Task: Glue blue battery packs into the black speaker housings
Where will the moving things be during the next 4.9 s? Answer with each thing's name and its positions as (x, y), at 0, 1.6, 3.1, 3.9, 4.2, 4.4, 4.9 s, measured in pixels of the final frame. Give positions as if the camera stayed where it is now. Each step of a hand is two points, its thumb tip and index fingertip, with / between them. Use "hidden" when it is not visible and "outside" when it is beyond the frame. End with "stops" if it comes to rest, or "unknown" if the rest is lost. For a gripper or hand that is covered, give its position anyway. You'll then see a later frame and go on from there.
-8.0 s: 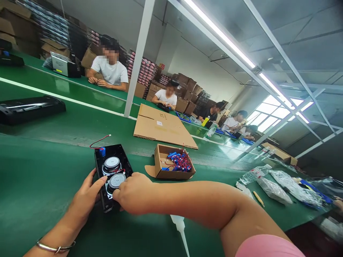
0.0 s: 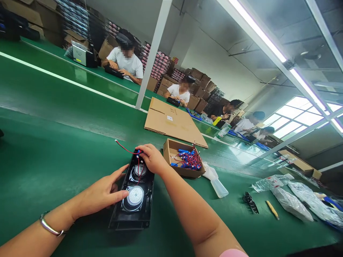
translucent glue bottle: (219, 188) (235, 185) (209, 178) (163, 159) (157, 160) (151, 158) (137, 152)
black speaker housing: (135, 191) (126, 180) (143, 188) (144, 191) stops
blue battery pack: (139, 152) (134, 151) (143, 157) (144, 156) (144, 157) hidden hidden
right hand: (140, 155)/(135, 149) (230, 191)/(236, 187) (197, 187)/(193, 160) (156, 164)/(167, 149) (149, 164)/(160, 147) (143, 162)/(152, 146) (134, 157)/(140, 140)

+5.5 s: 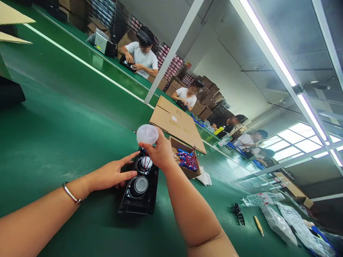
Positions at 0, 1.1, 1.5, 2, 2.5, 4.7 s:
translucent glue bottle: (147, 136) (156, 141) (162, 141) (165, 141) (167, 142) (210, 188)
black speaker housing: (141, 180) (139, 178) (137, 176) (135, 175) (137, 177) hidden
left hand: (137, 171)/(138, 151) (132, 169)/(135, 150) (129, 168)/(135, 150) (127, 167)/(133, 149) (128, 169)/(135, 150) unknown
right hand: (141, 141)/(147, 129) (146, 147)/(156, 135) (154, 145)/(163, 135) (158, 144)/(166, 136) (160, 145)/(168, 136) (208, 190)/(216, 187)

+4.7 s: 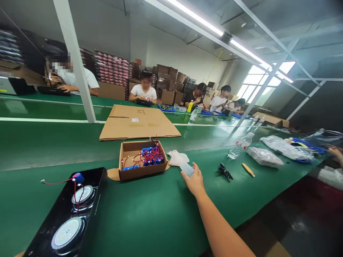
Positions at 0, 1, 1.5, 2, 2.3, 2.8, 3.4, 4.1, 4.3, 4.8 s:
blue battery pack: hidden (129, 171) (129, 171) (133, 161) (135, 155) (94, 197) (97, 203) (101, 203) (98, 204) (100, 202)
right hand: (184, 172)/(193, 164) (194, 168)/(198, 167) (194, 167)/(196, 166) (194, 168)/(195, 165) (193, 167)/(195, 165) (120, 201)/(112, 187) (97, 207)/(91, 201) (102, 205)/(93, 203) (96, 208)/(91, 205) (96, 209)/(92, 203)

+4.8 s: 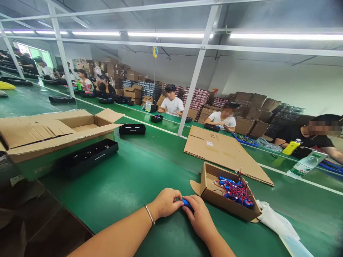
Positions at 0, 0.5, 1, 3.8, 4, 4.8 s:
black speaker housing: (132, 129) (132, 129) (132, 129) (156, 135) (167, 148) (180, 191)
blue battery pack: (186, 203) (191, 202) (191, 200) hidden (188, 201) (198, 194)
left hand: (183, 204)/(182, 205) (180, 199)/(183, 201) (176, 192)/(178, 194) (152, 141)/(152, 139) (157, 155)/(160, 154) (168, 179)/(166, 177)
right hand: (185, 207)/(182, 199) (190, 203)/(188, 198) (189, 201)/(187, 194) unknown

